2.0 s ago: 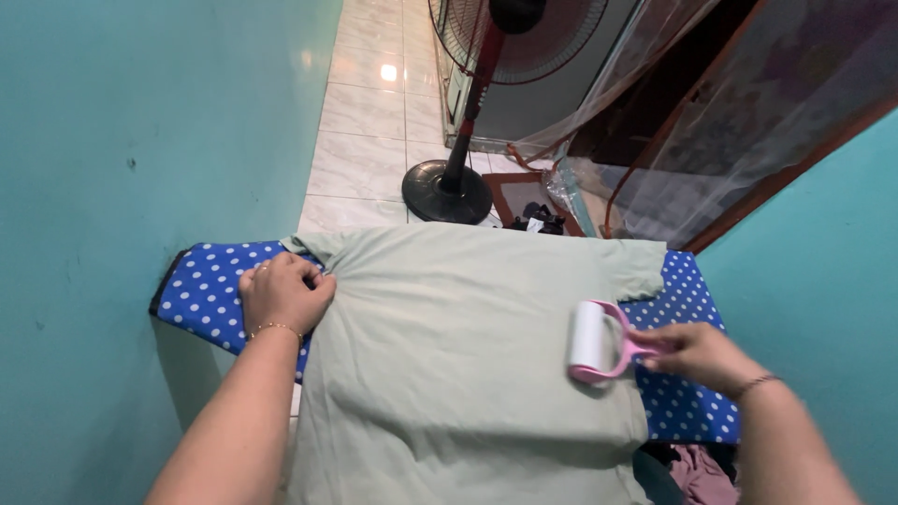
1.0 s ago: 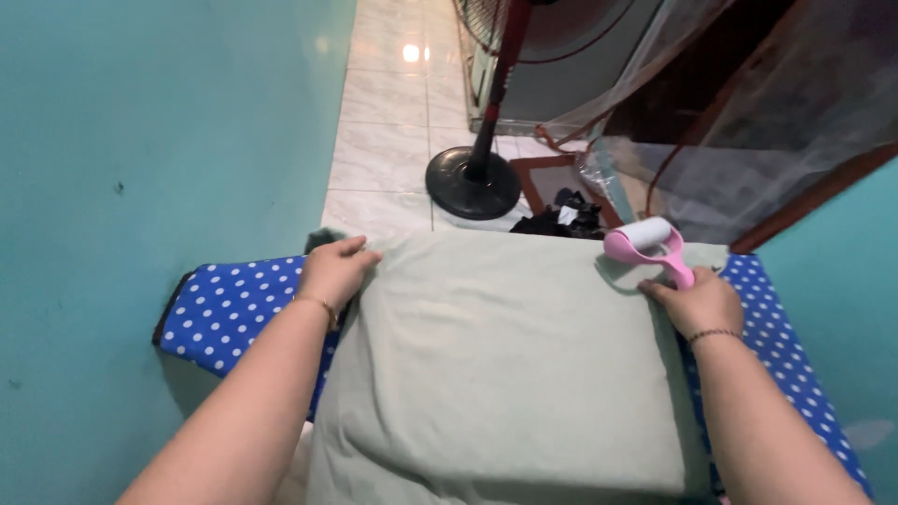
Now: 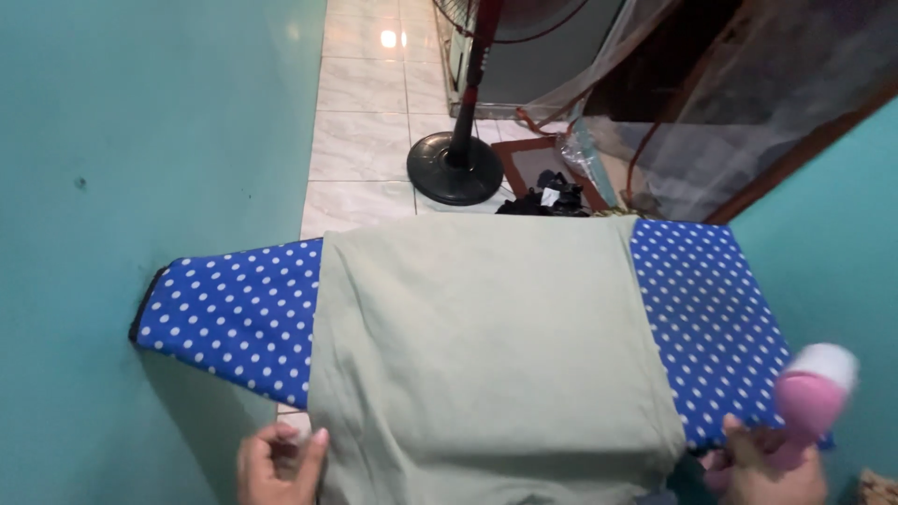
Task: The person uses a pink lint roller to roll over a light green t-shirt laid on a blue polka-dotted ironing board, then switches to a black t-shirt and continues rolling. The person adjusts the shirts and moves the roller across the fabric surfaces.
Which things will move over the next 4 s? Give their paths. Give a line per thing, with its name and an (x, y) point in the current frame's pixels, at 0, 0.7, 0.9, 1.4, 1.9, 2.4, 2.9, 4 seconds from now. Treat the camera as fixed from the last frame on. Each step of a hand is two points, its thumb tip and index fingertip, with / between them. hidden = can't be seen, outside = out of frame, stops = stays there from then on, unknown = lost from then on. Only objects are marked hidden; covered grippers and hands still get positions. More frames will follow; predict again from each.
pink lint roller: (811, 400) (715, 404) (681, 416) (608, 366) (335, 325) (459, 330) (445, 327) (588, 334)
light green t-shirt: (488, 358) (486, 390) (480, 381) (470, 359) stops
left hand: (318, 427)/(285, 414) (289, 464)/(271, 439) (302, 472)/(277, 444) (291, 336)/(277, 319) (305, 292)/(295, 297) (305, 292)/(296, 300) (305, 292)/(296, 299) (312, 298)/(294, 310)
right hand: (721, 422)/(731, 442) (681, 463)/(694, 456) (652, 472)/(675, 462) (648, 399)/(656, 373) (378, 338)/(366, 317) (498, 335)/(483, 319) (489, 333)/(475, 318) (635, 345)/(616, 329)

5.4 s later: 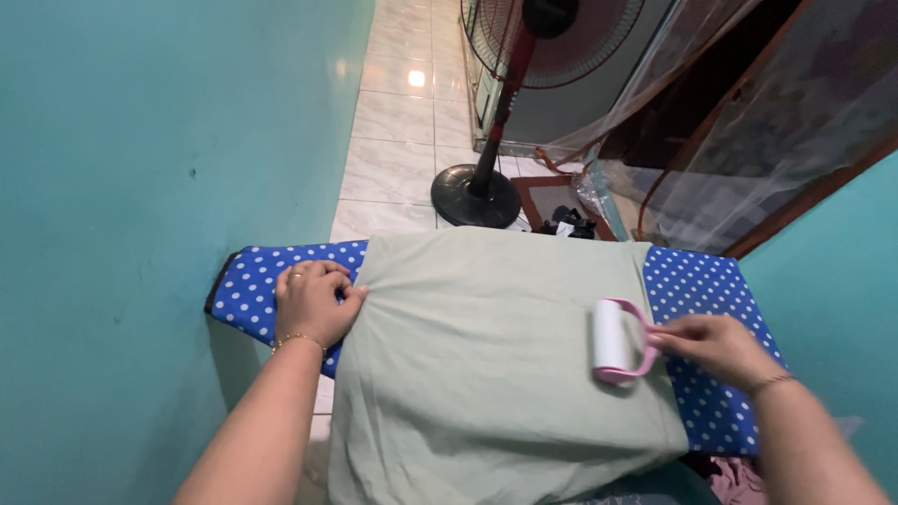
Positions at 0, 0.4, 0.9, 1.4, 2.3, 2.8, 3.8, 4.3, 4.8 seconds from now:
pink lint roller: (629, 341) (609, 337) (686, 357) (649, 246) (666, 207) (678, 372) (658, 365) (396, 326) (468, 329)
light green t-shirt: (502, 362) (502, 362) (502, 362) (518, 345) (511, 327) (506, 337) (500, 345) (502, 336) (501, 337)
left hand: (364, 291)/(348, 300) (368, 293)/(352, 302) (359, 287)/(342, 294) (412, 264)/(405, 238) (405, 209)/(391, 208) (375, 365)/(329, 324) (341, 412)/(326, 407) (342, 429)/(355, 421) (328, 436)/(332, 416)
right hand: (654, 343)/(655, 340) (639, 341)/(638, 335) (717, 362)/(720, 359) (639, 274)/(661, 278) (645, 236)/(659, 239) (673, 407)/(698, 409) (672, 397)/(679, 385) (427, 336)/(427, 313) (492, 338)/(491, 315)

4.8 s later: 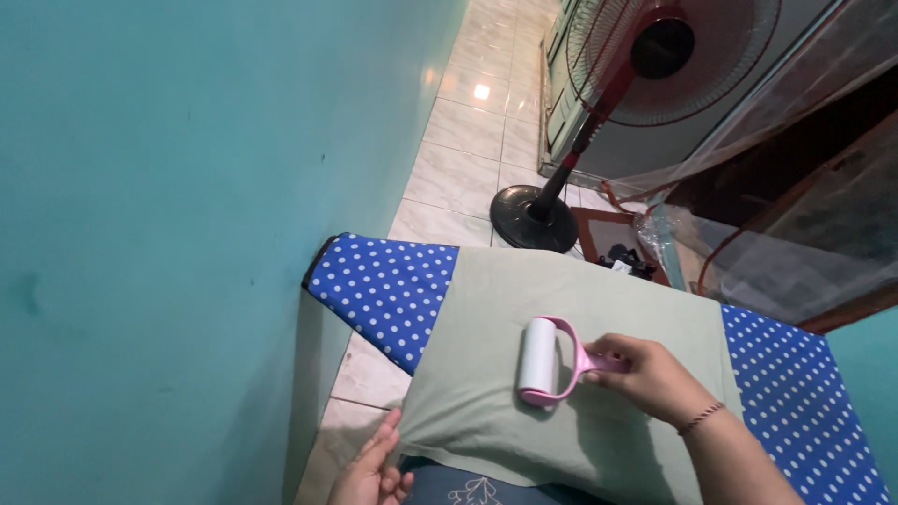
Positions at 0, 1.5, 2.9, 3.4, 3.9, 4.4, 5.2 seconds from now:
pink lint roller: (557, 362) (536, 358) (733, 440) (677, 404) (672, 402) (798, 459) outside
light green t-shirt: (578, 376) (597, 392) stops
left hand: (393, 434)/(396, 415) (463, 310)/(444, 315) (463, 310)/(444, 315) (459, 307)/(438, 314) (459, 311)/(438, 318) stops
right hand: (583, 378)/(581, 353) (567, 375)/(560, 350) (772, 452)/(766, 435) (717, 424)/(711, 403) (710, 427)/(705, 408) outside/(845, 478) outside

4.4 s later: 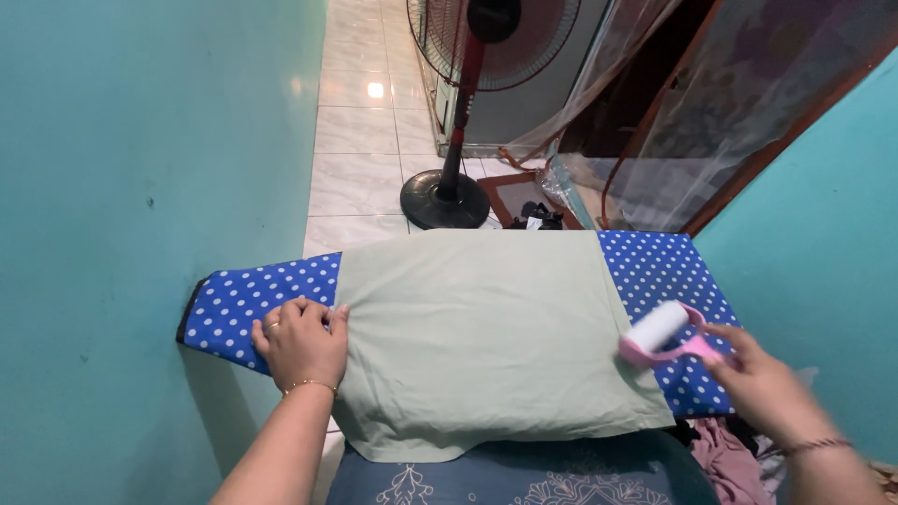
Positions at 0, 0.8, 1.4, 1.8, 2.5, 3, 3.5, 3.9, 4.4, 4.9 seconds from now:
pink lint roller: (668, 337) (680, 375) (674, 360) (402, 350) (420, 349) (521, 357) (475, 352) (620, 386) (603, 251) (592, 215)
left hand: (345, 310)/(329, 323) (350, 309)/(333, 322) (321, 416)/(325, 416) (313, 425)/(323, 425) (312, 429)/(319, 431) (310, 430)/(317, 433) (298, 428)/(306, 429) (298, 420)/(296, 418) (375, 297)/(353, 267) (357, 233)/(354, 223)
right hand: (703, 363)/(705, 339) (708, 401)/(707, 381) (703, 383)/(697, 367) (439, 357)/(421, 341) (455, 355)/(437, 337) (554, 362)/(542, 348) (515, 368)/(501, 345) (665, 405)/(650, 383) (610, 278)/(625, 282) (605, 243)/(614, 238)

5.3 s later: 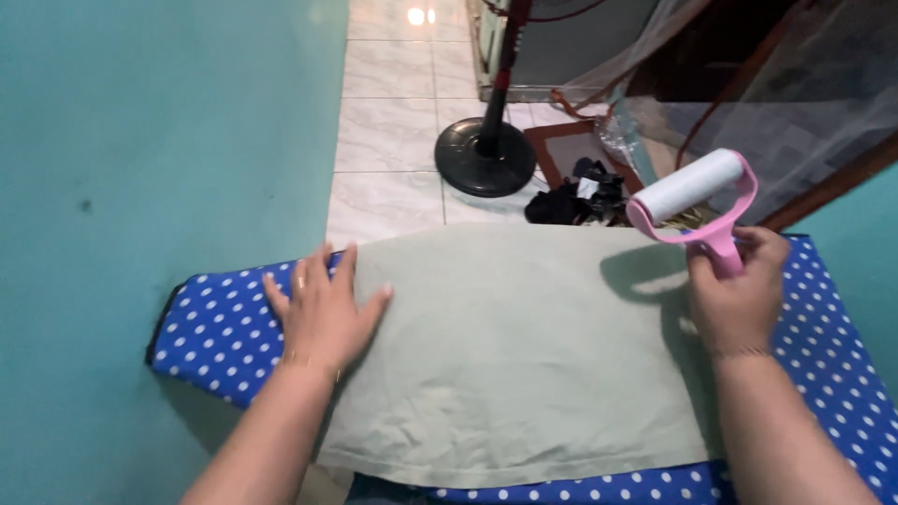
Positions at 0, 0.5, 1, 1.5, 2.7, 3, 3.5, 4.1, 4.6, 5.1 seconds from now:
pink lint roller: (700, 206) (345, 367) (484, 380) (407, 363) (434, 434) (373, 422) (608, 480) (595, 397) (638, 336) (716, 457)
light green t-shirt: (516, 353) (509, 344) (497, 352) (499, 352) (513, 363) stops
left hand: (385, 292)/(347, 249) (295, 422)/(312, 426) (303, 418)/(328, 429) (300, 423)/(325, 429) (242, 432)/(260, 431) (338, 376)/(286, 347) (334, 379)/(301, 334) (483, 369)/(467, 320) (476, 373)/(456, 319) (474, 375)/(454, 319)
right hand: (697, 255)/(731, 238) (411, 384)/(373, 355) (526, 392)/(509, 366) (457, 379)/(438, 356) (488, 462)/(460, 429) (443, 451)/(407, 415) outside/(638, 476) (641, 453)/(627, 402) (674, 384)/(673, 348) outside/(761, 467)

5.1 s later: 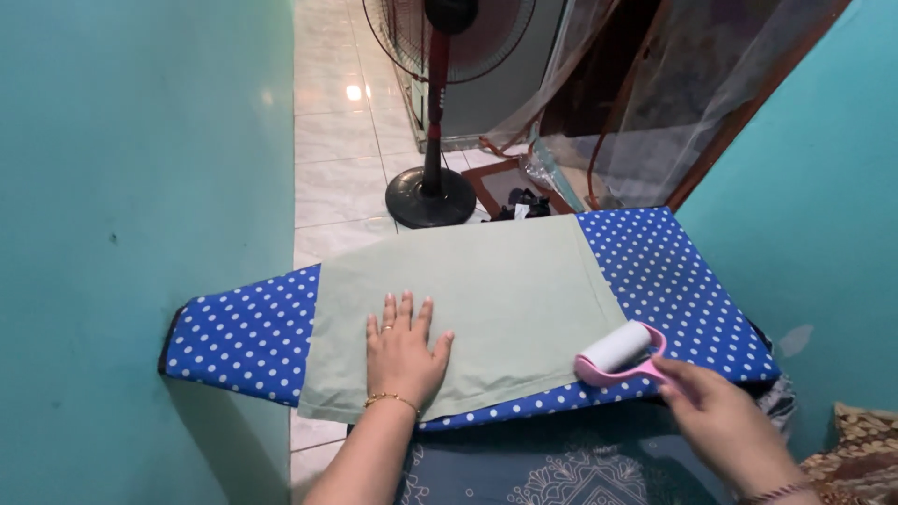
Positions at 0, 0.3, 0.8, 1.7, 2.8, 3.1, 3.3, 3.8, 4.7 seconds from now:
pink lint roller: (626, 358) (602, 274) (639, 333) (664, 362) (549, 366) (554, 366) (647, 319) (692, 267) (761, 266)
light green t-shirt: (460, 317) (460, 317) (460, 317) (460, 317) (460, 317) (460, 317) (460, 317) (460, 317) (571, 157)
left hand: (447, 335)/(426, 299) (451, 337)/(432, 302) (452, 336)/(432, 301) (450, 335)/(431, 300) (444, 325)/(428, 303) (443, 327)/(426, 302) (439, 324)/(423, 302) (377, 286)/(363, 274) (336, 111)/(316, 96)
right hand: (658, 379)/(657, 358) (627, 297)/(629, 276) (668, 363)/(667, 340) (699, 395)/(697, 374) (589, 378)/(577, 359) (587, 380)/(577, 360) (690, 347)/(684, 331) (693, 276)/(722, 248) (796, 147)/(797, 149)

